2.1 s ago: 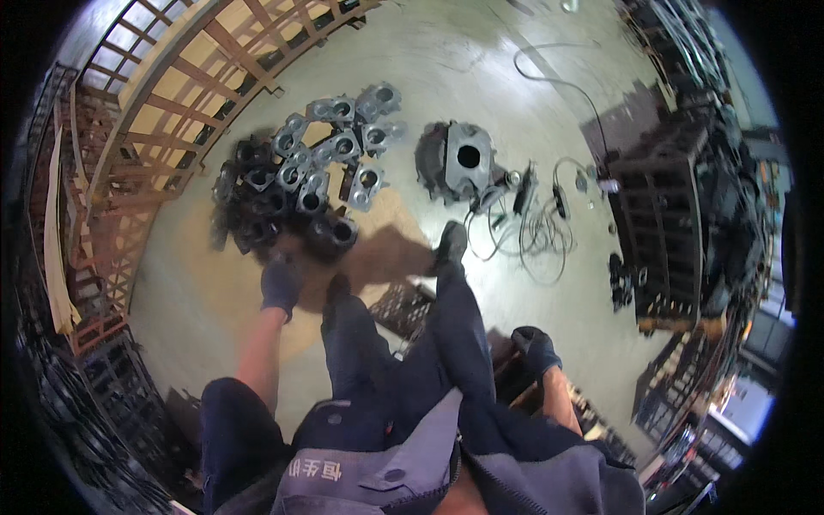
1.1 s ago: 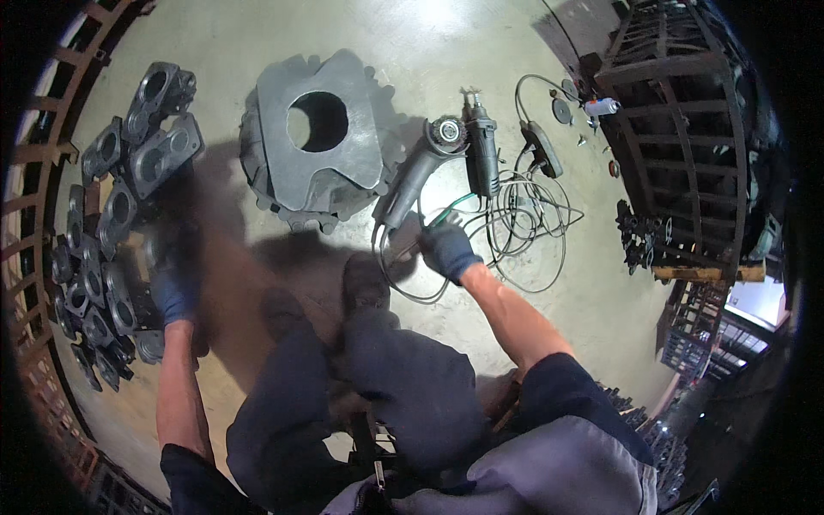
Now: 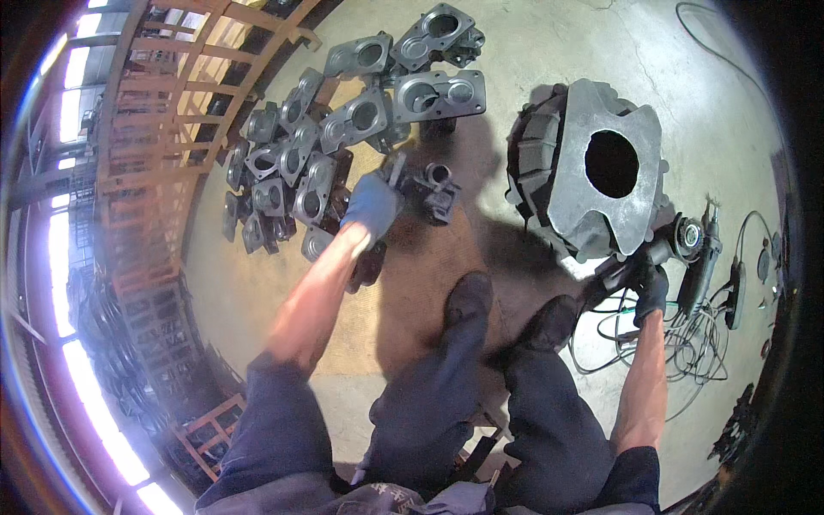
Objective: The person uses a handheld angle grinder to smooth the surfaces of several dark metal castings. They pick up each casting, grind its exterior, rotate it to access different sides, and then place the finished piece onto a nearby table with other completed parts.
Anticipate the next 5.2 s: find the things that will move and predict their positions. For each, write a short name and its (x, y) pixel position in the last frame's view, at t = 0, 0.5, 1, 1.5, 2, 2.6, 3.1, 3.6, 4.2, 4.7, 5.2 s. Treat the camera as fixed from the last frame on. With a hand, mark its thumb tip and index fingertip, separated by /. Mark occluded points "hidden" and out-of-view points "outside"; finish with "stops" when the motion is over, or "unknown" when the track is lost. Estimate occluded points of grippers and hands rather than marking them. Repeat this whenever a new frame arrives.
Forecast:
dark flanged metal casting: (420, 189) (594, 186) (598, 154) (620, 156) (611, 156) stops
angle grinder with red wire brush: (650, 256) (644, 253) (650, 259) (663, 304) (738, 399) (742, 298) (734, 272) (734, 278) (714, 235) (703, 220) (697, 216)
left hand: (396, 194)/(397, 189) (570, 171)/(578, 146) (575, 126)/(583, 121) (604, 166)/(612, 135) (651, 427)/(657, 399) (698, 386)/(704, 368) (696, 377)/(701, 358) (697, 385)/(701, 372) (716, 347)/(726, 334) (712, 333)/(717, 320) (714, 328)/(720, 315)
right hand: (648, 253)/(642, 259) (635, 242)/(632, 254) (637, 251)/(636, 261) (650, 297)/(643, 292) (739, 386)/(726, 333) (759, 313)/(734, 274) (746, 282)/(726, 274) (737, 290)/(719, 268) (710, 280)/(729, 244) (703, 266)/(716, 232) (702, 268)/(716, 230)

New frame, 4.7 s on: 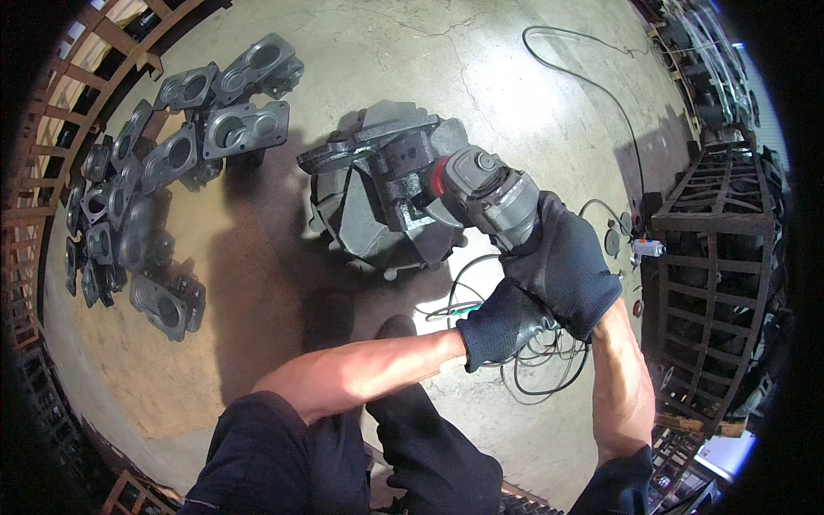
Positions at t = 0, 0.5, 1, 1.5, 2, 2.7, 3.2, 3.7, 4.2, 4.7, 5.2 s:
angle grinder with red wire brush: (502, 212) (493, 211) (497, 210) (506, 200) (507, 197) (492, 196) (520, 209) (500, 197) (536, 256) (551, 250) (537, 248)
left hand: (551, 313)/(554, 301) (552, 308)/(555, 296) (557, 310)/(560, 295) (556, 304)/(558, 289) (557, 300)/(561, 285) (550, 297)/(553, 283) (561, 310)/(564, 293) (549, 295)/(553, 279) (543, 348)/(553, 328) (536, 341)/(534, 314) (490, 317)/(479, 275)
right hand: (515, 256)/(527, 222) (515, 259)/(527, 220) (518, 257)/(531, 225) (522, 245)/(534, 213) (522, 244)/(535, 212) (513, 243)/(526, 210) (524, 254)/(536, 223) (512, 239)/(527, 211) (526, 292)/(547, 259) (533, 276)/(537, 263) (502, 264)/(505, 249)

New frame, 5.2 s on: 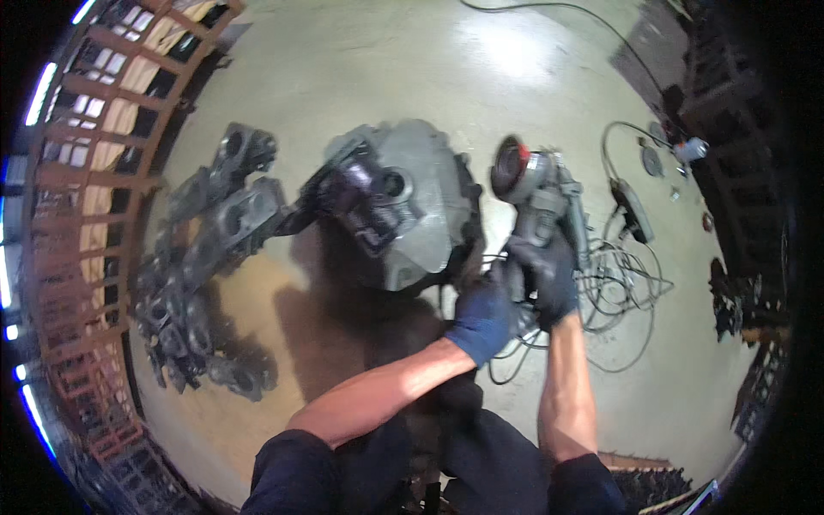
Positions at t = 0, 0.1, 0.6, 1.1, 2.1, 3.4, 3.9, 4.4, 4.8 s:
dark flanged metal casting: (357, 196) (357, 196) (379, 191) (371, 199) (386, 192) (380, 200) (389, 191) (373, 198) (378, 231)
angle grinder with red wire brush: (536, 219) (522, 227) (501, 211) (508, 212) stops
small black flashlight: hidden hidden hidden (544, 327) (589, 273) (384, 175) (361, 69) (523, 303) (528, 280)
left hand: (534, 303)/(509, 261) (525, 309)/(503, 257) (336, 171)/(339, 137) (346, 180)/(357, 152) (364, 146)/(363, 153) (365, 144)/(369, 152) (372, 142)/(378, 147) (356, 164)/(358, 160) (369, 220)/(356, 216)
right hand: (521, 244)/(523, 225) (515, 242)/(514, 232) (502, 194)/(488, 199) (561, 285)/(566, 287) (612, 264)/(617, 257) (398, 187)/(396, 151) (382, 107)/(408, 66) (538, 295)/(538, 295) (542, 319)/(545, 316)

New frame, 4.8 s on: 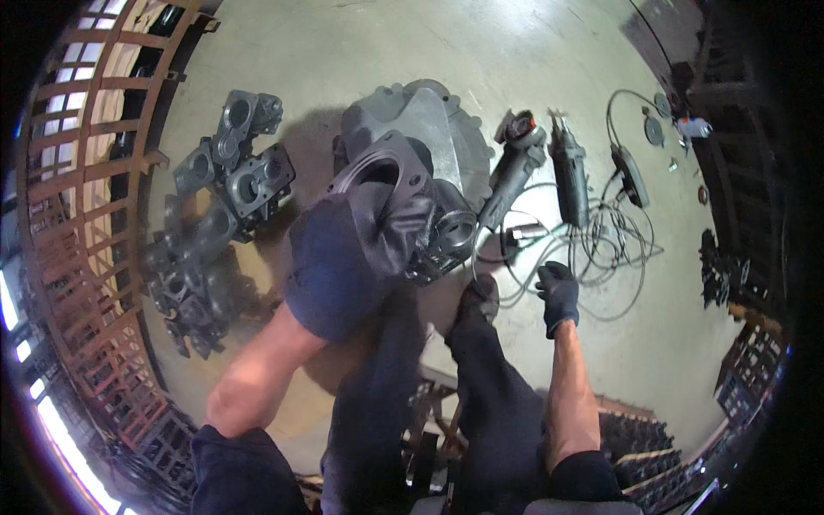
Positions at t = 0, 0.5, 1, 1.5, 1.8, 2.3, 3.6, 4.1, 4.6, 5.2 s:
dark flanged metal casting: (409, 212) outside hidden hidden hidden hidden outside outside outside outside
right hand: (539, 268)/(542, 265) outside/(546, 461) unknown

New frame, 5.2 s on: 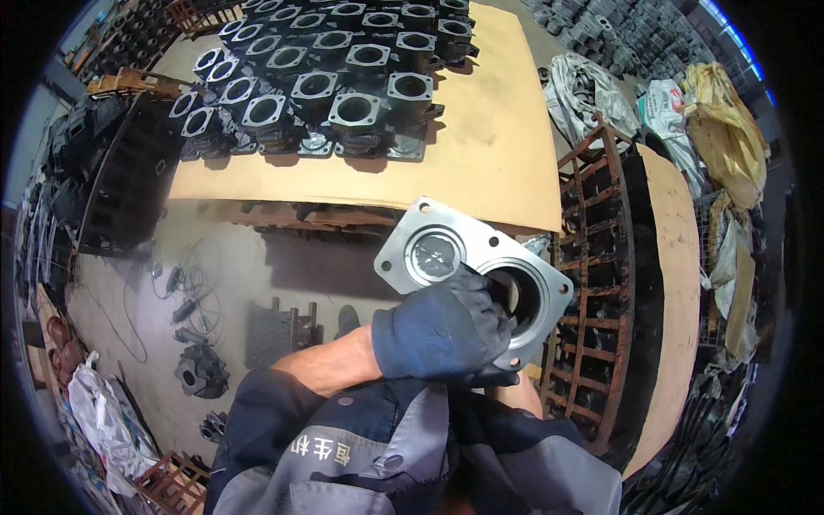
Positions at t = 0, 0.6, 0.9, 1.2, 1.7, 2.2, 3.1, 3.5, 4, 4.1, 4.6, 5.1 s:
dark flanged metal casting: (476, 283) (536, 244) (530, 213) (539, 178) (514, 112) (474, 65) (453, 64) (454, 62) (461, 62) (460, 60) (456, 77) (461, 68)
left hand: (492, 346)/(483, 325) (375, 273)/(373, 247) (313, 277)/(307, 266) (316, 248)/(308, 238) (346, 191)/(304, 172) (343, 199)/(304, 178) unknown
right hand: (486, 292)/(484, 268) (515, 265)/(512, 252) (526, 234)/(525, 225) (560, 204)/(559, 199) (528, 142)/(530, 137) (484, 88)/(489, 87) (464, 76)/(465, 78) (461, 76)/(461, 77) (457, 79)/(459, 79) (452, 78)/(454, 76) (476, 97)/(462, 99) (474, 93)/(464, 95)

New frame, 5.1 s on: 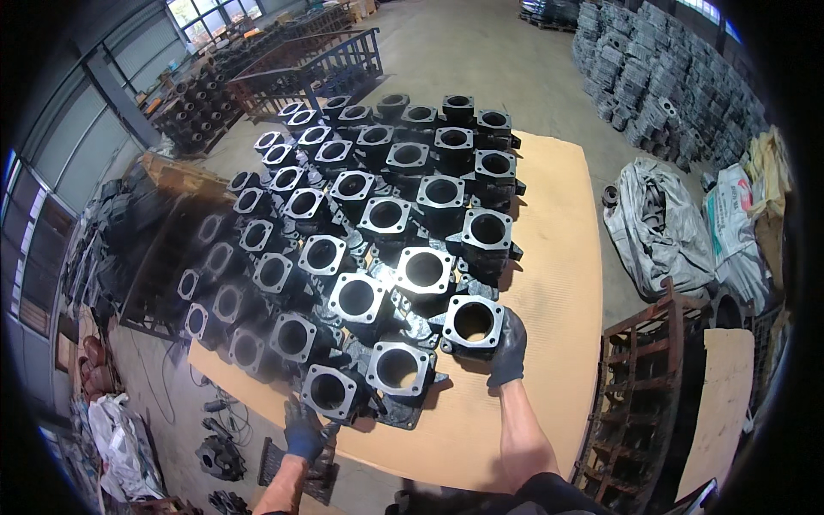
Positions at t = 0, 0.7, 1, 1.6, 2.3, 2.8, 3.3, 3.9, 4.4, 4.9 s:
dark flanged metal casting: (474, 327) (457, 339) hidden hidden hidden hidden hidden hidden hidden hidden
dark flanged metal casting: hidden hidden outside outside outside outside outside outside (217, 472) (208, 457)
left hand: (338, 426)/(301, 396) (306, 502)/(305, 502) outside outside outside outside outside (273, 511)/(278, 514) (210, 477)/(213, 481) (200, 460)/(202, 461)
right hand: (506, 317)/(494, 316) (466, 479)/(466, 474) (397, 504)/(400, 499) (283, 480)/(286, 473) (248, 478)/(250, 471) (228, 442)/(234, 437) (212, 397)/(215, 394) (226, 413)/(227, 409) (212, 444)/(216, 443) (208, 449)/(211, 451)

